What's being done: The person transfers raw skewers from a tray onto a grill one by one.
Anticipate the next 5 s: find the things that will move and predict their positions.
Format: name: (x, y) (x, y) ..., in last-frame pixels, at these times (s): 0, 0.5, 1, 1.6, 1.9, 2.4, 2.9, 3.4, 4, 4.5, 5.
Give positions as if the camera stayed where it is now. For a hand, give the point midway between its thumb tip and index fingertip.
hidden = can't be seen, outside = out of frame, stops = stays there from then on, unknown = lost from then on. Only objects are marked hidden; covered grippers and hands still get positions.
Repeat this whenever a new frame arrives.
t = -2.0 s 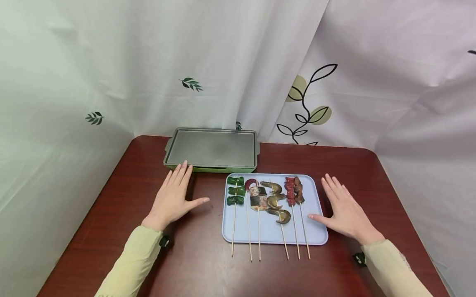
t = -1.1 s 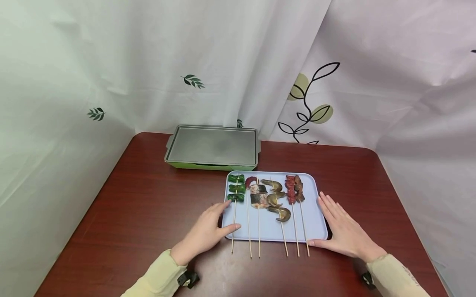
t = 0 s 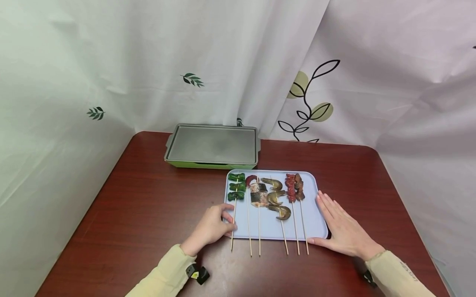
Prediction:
green pepper skewer: (236, 196) (236, 194) (238, 194) (240, 192) (236, 182) (218, 161) (183, 139) (181, 143) stops
left hand: (232, 220) (231, 219) (232, 218) (233, 219) (229, 212) (211, 191) (177, 164) (172, 164) (170, 164) (175, 161) (203, 176)

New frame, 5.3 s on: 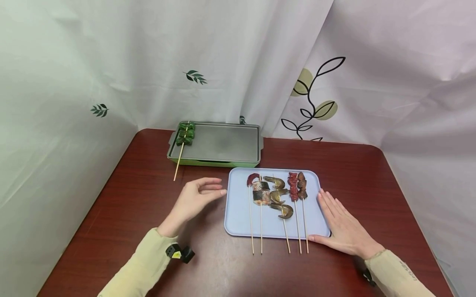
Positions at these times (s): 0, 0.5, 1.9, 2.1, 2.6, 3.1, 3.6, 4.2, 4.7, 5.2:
red octopus tentacle skewer: (250, 197) (250, 197) (248, 196) (247, 196) (243, 195) (236, 194) (228, 178) (203, 142) (198, 140) (196, 142)
left hand: (219, 187) (237, 208) (245, 221) (243, 221) (239, 219) (230, 219) (223, 207) (200, 166) (191, 157) (187, 158)

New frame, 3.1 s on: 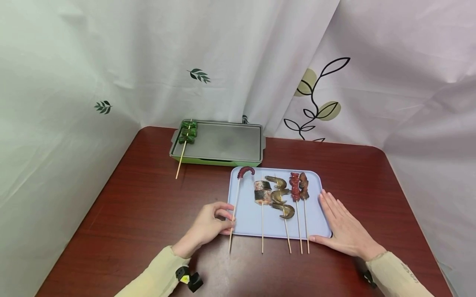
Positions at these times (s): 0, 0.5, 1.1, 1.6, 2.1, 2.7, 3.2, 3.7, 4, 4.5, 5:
red octopus tentacle skewer: (238, 193) (230, 177) (206, 141) (201, 138) (198, 141) stops
left hand: (232, 218) (225, 206) (202, 165) (193, 155) (189, 156) (187, 156) (204, 162) (224, 184) (230, 192) (238, 201) (246, 209)

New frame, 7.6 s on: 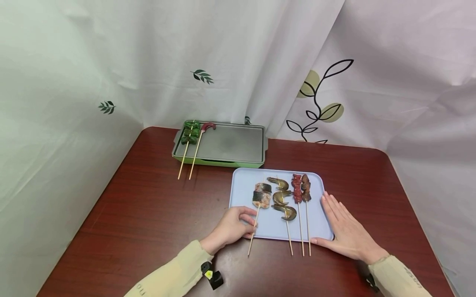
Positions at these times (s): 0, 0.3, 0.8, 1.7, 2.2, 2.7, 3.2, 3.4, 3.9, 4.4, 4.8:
pink and black fish skewer: (260, 201) (259, 203) (256, 198) (222, 155) (214, 145) stops
left hand: (254, 225) (251, 227) (248, 222) (215, 175) (207, 160) (207, 157) (207, 155) (206, 155) (206, 154) (218, 157) (234, 179)

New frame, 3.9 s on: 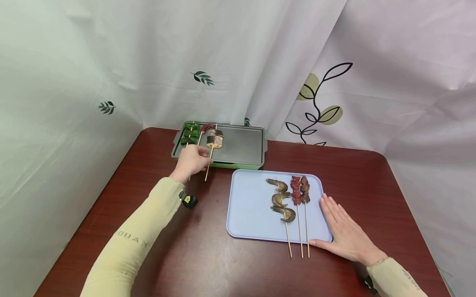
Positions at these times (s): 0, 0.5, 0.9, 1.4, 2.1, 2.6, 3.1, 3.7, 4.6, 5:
left hand: (206, 155) (218, 158) (233, 180) (243, 196) (256, 210) (268, 222) (282, 231) (287, 234) (290, 231) (291, 231)

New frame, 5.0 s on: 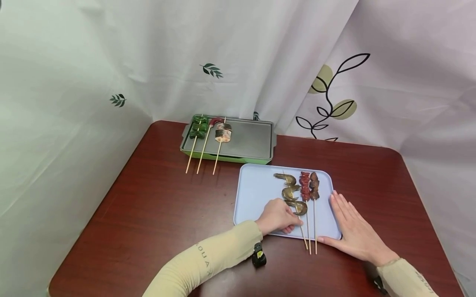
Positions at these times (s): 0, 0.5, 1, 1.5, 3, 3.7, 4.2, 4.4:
shrimp skewer: (292, 197) (291, 197) (288, 195) (284, 195) (255, 142) (242, 137) (238, 139) (237, 140)
left hand: (298, 227) (296, 227) (290, 225) (281, 224) (248, 170) (238, 157) (233, 160) (232, 160)

